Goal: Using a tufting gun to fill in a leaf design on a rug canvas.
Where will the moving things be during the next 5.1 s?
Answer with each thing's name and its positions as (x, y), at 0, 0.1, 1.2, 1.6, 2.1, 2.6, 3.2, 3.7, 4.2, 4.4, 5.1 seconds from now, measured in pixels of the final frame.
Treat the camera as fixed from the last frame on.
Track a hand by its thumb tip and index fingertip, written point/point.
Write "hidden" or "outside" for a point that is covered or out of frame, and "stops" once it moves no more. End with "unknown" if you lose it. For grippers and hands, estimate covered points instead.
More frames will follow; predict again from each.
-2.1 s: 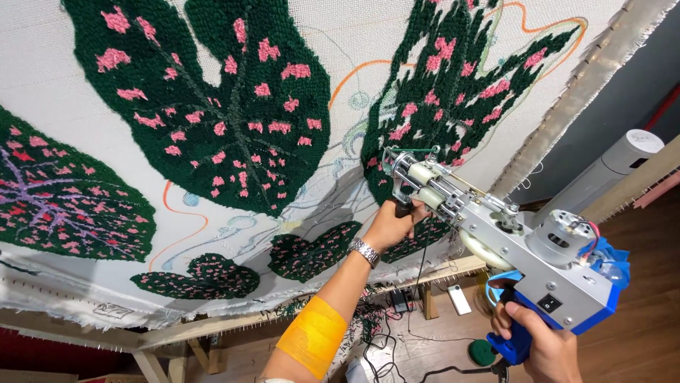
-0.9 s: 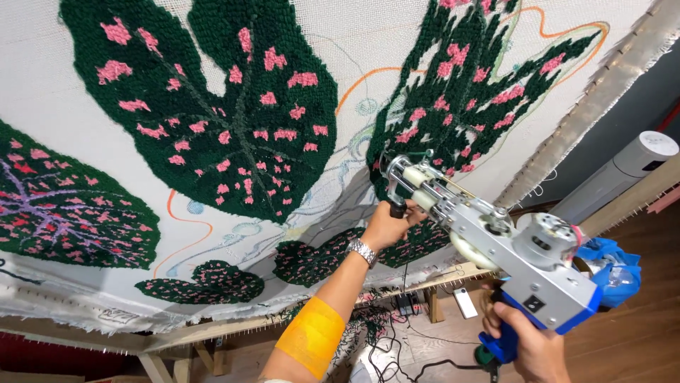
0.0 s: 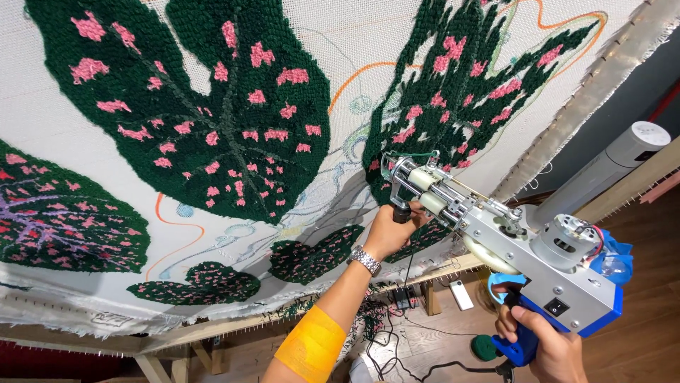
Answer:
silver and blue tufting gun: (508, 243) (508, 243) (479, 237) (450, 232) (454, 228) (470, 230) (532, 242) (515, 241) (509, 240) (499, 237) (457, 235)
left hand: (422, 216)/(426, 212) (422, 217)/(425, 211) (413, 200)/(415, 200) (405, 188)/(398, 202) (405, 183)/(399, 192) (408, 180)/(404, 187) (438, 196)/(435, 199) (433, 207)/(431, 209) (433, 211)/(431, 211) (429, 204)/(425, 203) (408, 188)/(409, 191)
right hand: (518, 311)/(500, 290) (518, 311)/(500, 290) (480, 298)/(477, 289) (455, 295)/(454, 283) (456, 294)/(456, 283) (469, 296)/(472, 291) (542, 321)/(525, 286) (527, 315)/(516, 289) (520, 310)/(505, 289) (505, 305)/(492, 282) (456, 300)/(454, 288)

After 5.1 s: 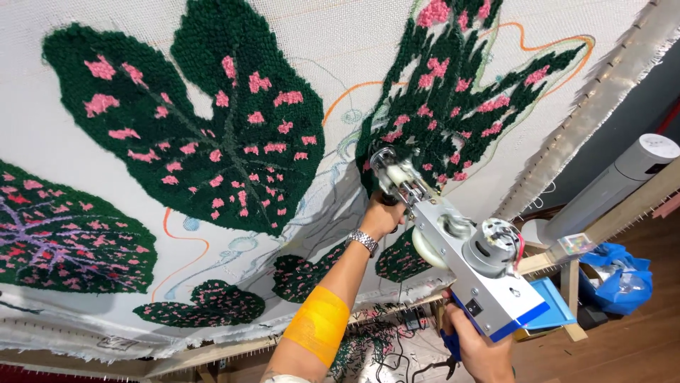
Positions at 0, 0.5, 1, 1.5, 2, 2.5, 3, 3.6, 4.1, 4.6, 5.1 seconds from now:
silver and blue tufting gun: (453, 246) (458, 242) (496, 247) (521, 257) (498, 255) (473, 243) (453, 241) (467, 239) (503, 242) (518, 252) (505, 252)
left hand: (405, 201)/(406, 204) (409, 193)/(409, 196) (417, 205)/(414, 212) (432, 212)/(429, 212) (424, 226)/(422, 225) (413, 212)/(407, 214) (405, 202)/(399, 210) (411, 190)/(407, 196) (422, 206)/(422, 209) (432, 219)/(430, 218) (429, 226)/(424, 226)
right hand: (452, 308)/(450, 297) (457, 305)/(454, 293) (505, 319)/(501, 302) (528, 330)/(519, 296) (511, 327)/(499, 301) (476, 309)/(468, 290) (450, 303)/(447, 294) (463, 301)/(463, 283) (518, 319)/(514, 291) (531, 331)/(523, 296) (520, 329)/(504, 294)

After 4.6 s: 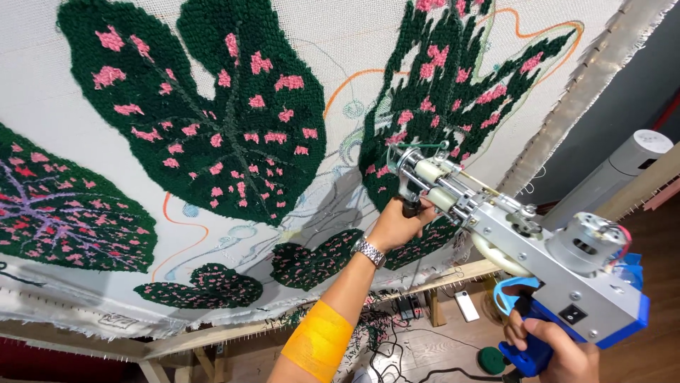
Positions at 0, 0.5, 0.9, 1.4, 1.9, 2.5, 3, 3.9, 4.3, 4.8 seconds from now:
silver and blue tufting gun: (520, 248) (507, 248) (483, 240) (447, 242) (445, 239) (448, 233) (446, 233) (558, 258) (411, 237) (364, 274)
left hand: (435, 214)/(433, 213) (432, 220)/(426, 220) (421, 208)/(417, 209) (400, 197)/(398, 202) (401, 192)/(394, 202) (410, 193)/(407, 190) (421, 184)/(426, 174) (450, 206)/(450, 209) (348, 233)/(345, 237) (306, 275)/(302, 273)
right hand: (531, 326)/(523, 291) (520, 323)/(505, 289) (484, 311)/(476, 286) (430, 294)/(433, 286) (431, 286)/(437, 280) (444, 297)/(451, 276) (449, 293)/(459, 271) (559, 316)/(556, 293) (552, 231)/(488, 224) (377, 168)/(382, 158)

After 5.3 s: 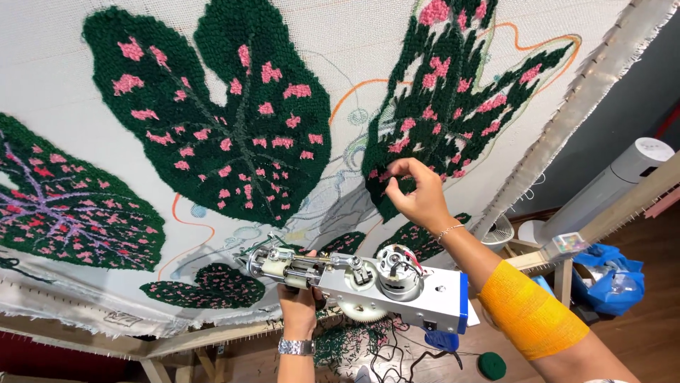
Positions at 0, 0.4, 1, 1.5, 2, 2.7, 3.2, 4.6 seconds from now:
silver and blue tufting gun: (361, 285) (366, 285) (374, 284) (378, 284) (417, 270) (528, 257) (524, 255) (454, 239)
left hand: (311, 268)/(311, 255) (311, 271)/(307, 258) (318, 268)/(316, 255) (323, 267)/(322, 254) (350, 249)/(348, 240) (435, 227)/(434, 229) (433, 230)/(437, 228) (408, 195)/(408, 203)
right hand: (391, 181)/(396, 174) (381, 167)/(386, 168) (379, 168)/(383, 168) (393, 188)/(397, 186) (431, 243)/(426, 245) (540, 309)/(529, 299) (534, 306)/(525, 297) (443, 294)/(449, 301)

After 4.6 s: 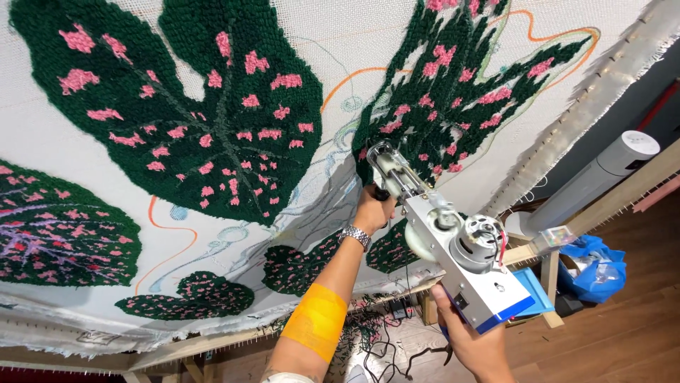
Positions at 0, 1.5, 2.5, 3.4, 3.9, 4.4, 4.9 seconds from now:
silver and blue tufting gun: (444, 236) (515, 247) (559, 259) (525, 232) (470, 226) (478, 229) (520, 240)
left hand: (396, 191)/(396, 199) (429, 204)/(426, 208) (462, 220)/(461, 221) (443, 208)/(436, 212) (423, 195)/(417, 202) (425, 187)/(418, 194) (445, 198)/(440, 196)
right hand: (436, 295)/(441, 302) (518, 313)/(501, 295) (560, 324)/(545, 305) (531, 293)/(517, 279) (478, 291)/(480, 283) (476, 286)/(475, 278) (525, 303)/(517, 293)

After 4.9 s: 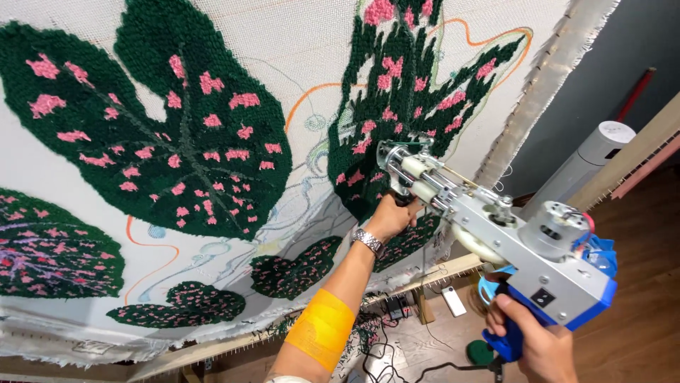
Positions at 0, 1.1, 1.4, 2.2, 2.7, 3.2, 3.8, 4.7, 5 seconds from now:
silver and blue tufting gun: (496, 236) (495, 235) (471, 230) (463, 223) (511, 238) (516, 239) (499, 231) (473, 220) (491, 224)
left hand: (424, 199)/(420, 198) (428, 212)/(420, 211) (419, 202)/(415, 196) (411, 184)/(399, 190) (429, 201)/(426, 200) (437, 210)/(435, 213) (432, 211)/(426, 210) (422, 181)/(421, 179) (425, 191)/(419, 191)
right hand: (502, 298)/(495, 289) (503, 296)/(494, 282) (476, 289)/(472, 277) (460, 284)/(460, 274) (520, 300)/(517, 281) (524, 304)/(515, 287) (507, 292)/(505, 281) (473, 279)/(470, 274) (492, 281)/(492, 282)

